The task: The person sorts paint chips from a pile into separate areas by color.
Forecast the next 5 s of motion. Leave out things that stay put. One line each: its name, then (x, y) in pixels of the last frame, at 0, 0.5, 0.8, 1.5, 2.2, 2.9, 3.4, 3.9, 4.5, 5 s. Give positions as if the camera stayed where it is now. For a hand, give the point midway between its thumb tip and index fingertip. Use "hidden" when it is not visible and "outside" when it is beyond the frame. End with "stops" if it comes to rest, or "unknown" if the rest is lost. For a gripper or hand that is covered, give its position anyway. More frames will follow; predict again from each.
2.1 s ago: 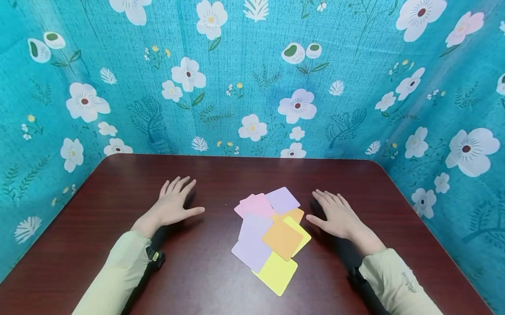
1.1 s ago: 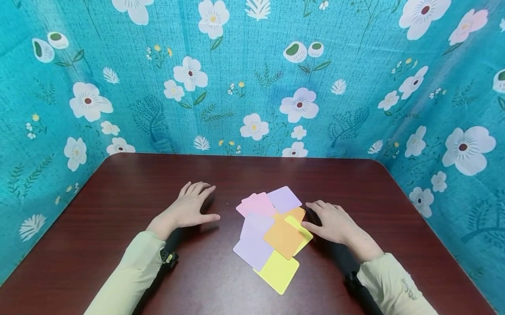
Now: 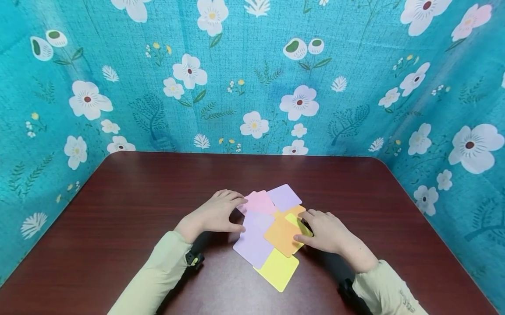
orange paint chip: (284, 236) (284, 236) (284, 236) (284, 235) (283, 235) (272, 225) (257, 215) (243, 206) (232, 197) (224, 192)
left hand: (250, 215) (261, 220) (267, 224) (278, 232) (280, 233) (271, 223) (256, 215) (241, 206) (229, 199) (223, 194)
right hand: (302, 228) (298, 241) (298, 244) (299, 242) (299, 241) (287, 230) (272, 220) (258, 210) (246, 201) (239, 196)

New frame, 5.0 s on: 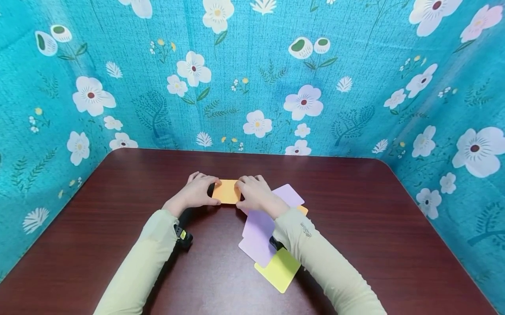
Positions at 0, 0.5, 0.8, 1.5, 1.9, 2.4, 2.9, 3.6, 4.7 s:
orange paint chip: (226, 192) (223, 187) (220, 184) stops
left hand: (225, 193) (221, 190) (219, 187) (214, 185) (214, 186) (216, 185) (225, 187) (239, 194) (252, 210)
right hand: (241, 196) (235, 191) (233, 188) (229, 185) (229, 187) (233, 186) (241, 187) (255, 190) (266, 202)

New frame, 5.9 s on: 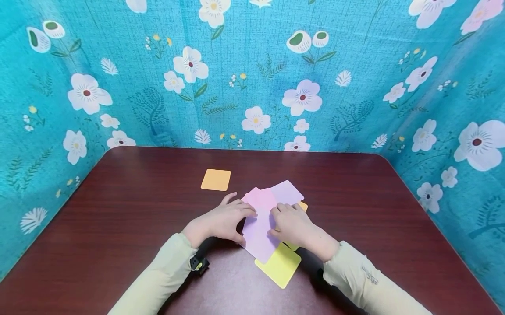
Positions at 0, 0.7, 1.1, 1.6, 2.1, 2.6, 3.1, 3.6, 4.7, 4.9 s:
lavender paint chip: (260, 242) (260, 241) (260, 240) (260, 239) (261, 238) (260, 234) (252, 228) (239, 221) (209, 206) (208, 204)
left hand: (255, 230) (259, 238) (260, 237) (262, 237) (262, 237) (262, 233) (253, 226) (238, 219) (207, 207) (207, 205)
right hand: (276, 227) (274, 246) (273, 248) (273, 245) (273, 247) (276, 243) (270, 236) (256, 229) (222, 211) (221, 209)

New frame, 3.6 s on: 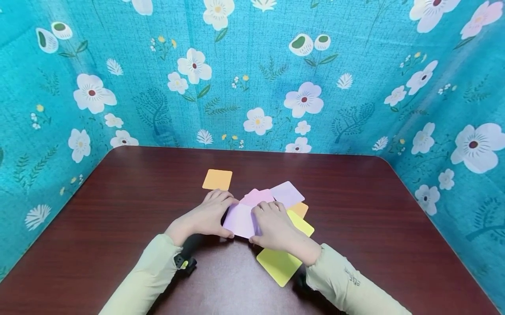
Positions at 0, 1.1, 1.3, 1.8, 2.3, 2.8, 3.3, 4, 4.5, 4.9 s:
lavender paint chip: (241, 220) (210, 206) (210, 203) (209, 202) stops
left hand: (240, 219) (209, 206) (208, 204) (208, 203) (210, 201) (213, 201) (230, 205) (250, 218) (258, 223) (258, 224)
right hand: (257, 228) (224, 210) (223, 209) (222, 206) (223, 204) (230, 200) (250, 203) (266, 215) (271, 228) (271, 228)

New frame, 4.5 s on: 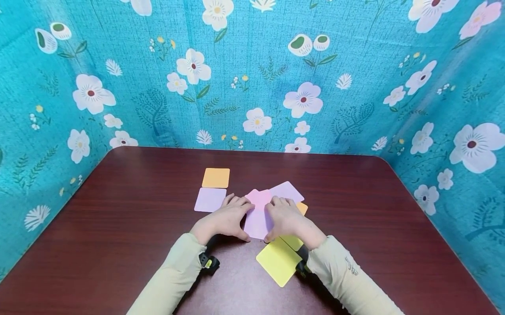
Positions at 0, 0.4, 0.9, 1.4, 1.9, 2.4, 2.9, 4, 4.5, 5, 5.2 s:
lavender paint chip: (258, 223) (257, 224) (257, 225) (253, 226) (242, 226) (227, 229) (214, 230) (202, 228) (204, 219) (207, 205) (208, 203)
left hand: (257, 223) (258, 224) (257, 225) (254, 225) (241, 225) (228, 227) (215, 228) (201, 228) (203, 219) (206, 206) (206, 203)
right hand: (271, 228) (270, 228) (270, 227) (267, 227) (255, 229) (245, 232) (232, 233) (217, 233) (220, 223) (221, 209) (221, 207)

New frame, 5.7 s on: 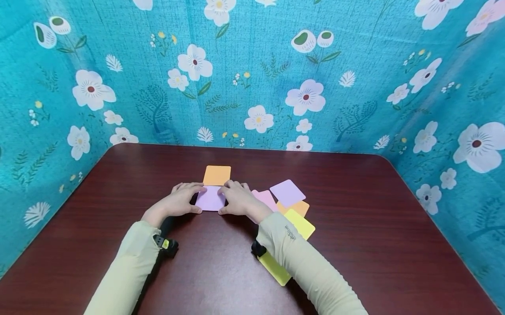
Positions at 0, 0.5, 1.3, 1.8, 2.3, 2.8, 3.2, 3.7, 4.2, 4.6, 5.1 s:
pink paint chip: (265, 199) (265, 199) (265, 199) (265, 199) (261, 206) (263, 207) (259, 207) (244, 209) (230, 219) (223, 224) (213, 227)
left hand: (208, 201) (208, 201) (232, 203) (252, 208) (260, 209) (262, 209) (255, 208) (242, 209) (230, 215) (222, 219) (212, 224)
right hand: (221, 203) (223, 202) (250, 201) (265, 207) (271, 206) (270, 207) (267, 206) (257, 208) (248, 214) (239, 220) (228, 227)

